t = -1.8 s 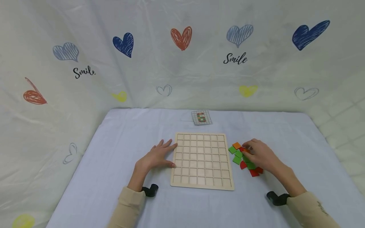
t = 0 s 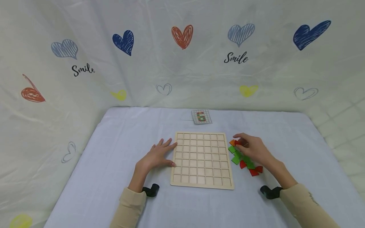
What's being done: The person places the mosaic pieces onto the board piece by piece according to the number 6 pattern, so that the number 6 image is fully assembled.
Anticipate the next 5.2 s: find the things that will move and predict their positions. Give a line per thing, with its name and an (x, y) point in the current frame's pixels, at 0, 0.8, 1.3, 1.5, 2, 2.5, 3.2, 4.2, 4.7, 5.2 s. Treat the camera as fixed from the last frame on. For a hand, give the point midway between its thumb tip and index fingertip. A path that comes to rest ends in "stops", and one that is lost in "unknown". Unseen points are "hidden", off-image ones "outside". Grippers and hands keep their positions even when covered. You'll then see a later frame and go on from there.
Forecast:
red quarter-circle tile: (238, 142) (221, 143) (216, 141) (214, 140) (209, 143) stops
right hand: (240, 144) (225, 144) (219, 142) (216, 142) (211, 141) (210, 141) (216, 141) (237, 143) stops

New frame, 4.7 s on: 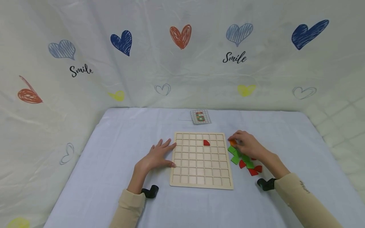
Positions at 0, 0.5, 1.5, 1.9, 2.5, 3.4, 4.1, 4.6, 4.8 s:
orange square tile: (233, 143) (233, 143) (234, 141) (233, 140) (229, 140) (219, 139) (207, 141) (202, 142) (200, 141)
right hand: (237, 144) (237, 143) (236, 143) (236, 143) (233, 140) (223, 140) (212, 142) (206, 142) (205, 143)

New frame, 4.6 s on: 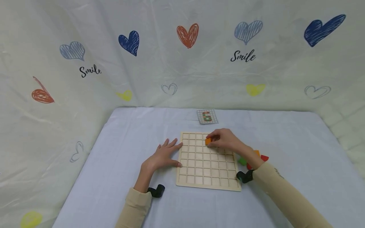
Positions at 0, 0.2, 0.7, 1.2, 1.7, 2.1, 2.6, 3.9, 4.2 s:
right hand: (212, 143) (211, 143) (210, 144) (219, 144) (234, 146) (240, 147) (254, 148) (268, 157) (267, 158)

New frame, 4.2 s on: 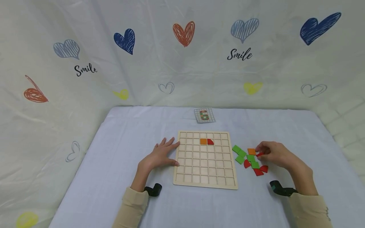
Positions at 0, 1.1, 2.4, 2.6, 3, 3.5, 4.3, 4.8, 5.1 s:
red quarter-circle tile: (259, 154) (259, 146) (227, 143) (223, 142) (213, 137) (203, 138) (195, 142) stops
right hand: (263, 156) (260, 149) (231, 143) (226, 142) (218, 139) (207, 138) (200, 141) stops

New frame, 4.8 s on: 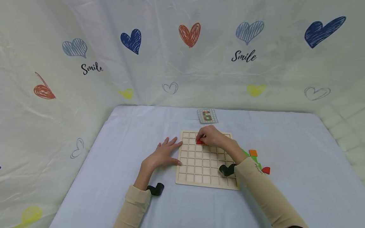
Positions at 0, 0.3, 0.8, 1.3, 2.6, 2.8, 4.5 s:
green square tile: (239, 150) (239, 150) (239, 150) (239, 150) (238, 148) (238, 148) (231, 145)
right hand: (203, 141) (204, 140) (213, 139) (227, 139) (243, 149) (242, 149) (235, 146)

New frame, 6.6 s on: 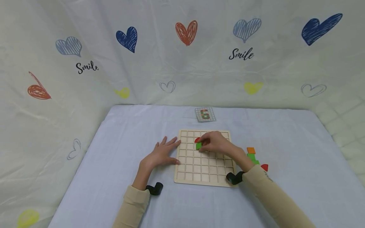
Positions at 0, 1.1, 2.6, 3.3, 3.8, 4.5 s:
right hand: (203, 148) (207, 148) (245, 151) (257, 151) stops

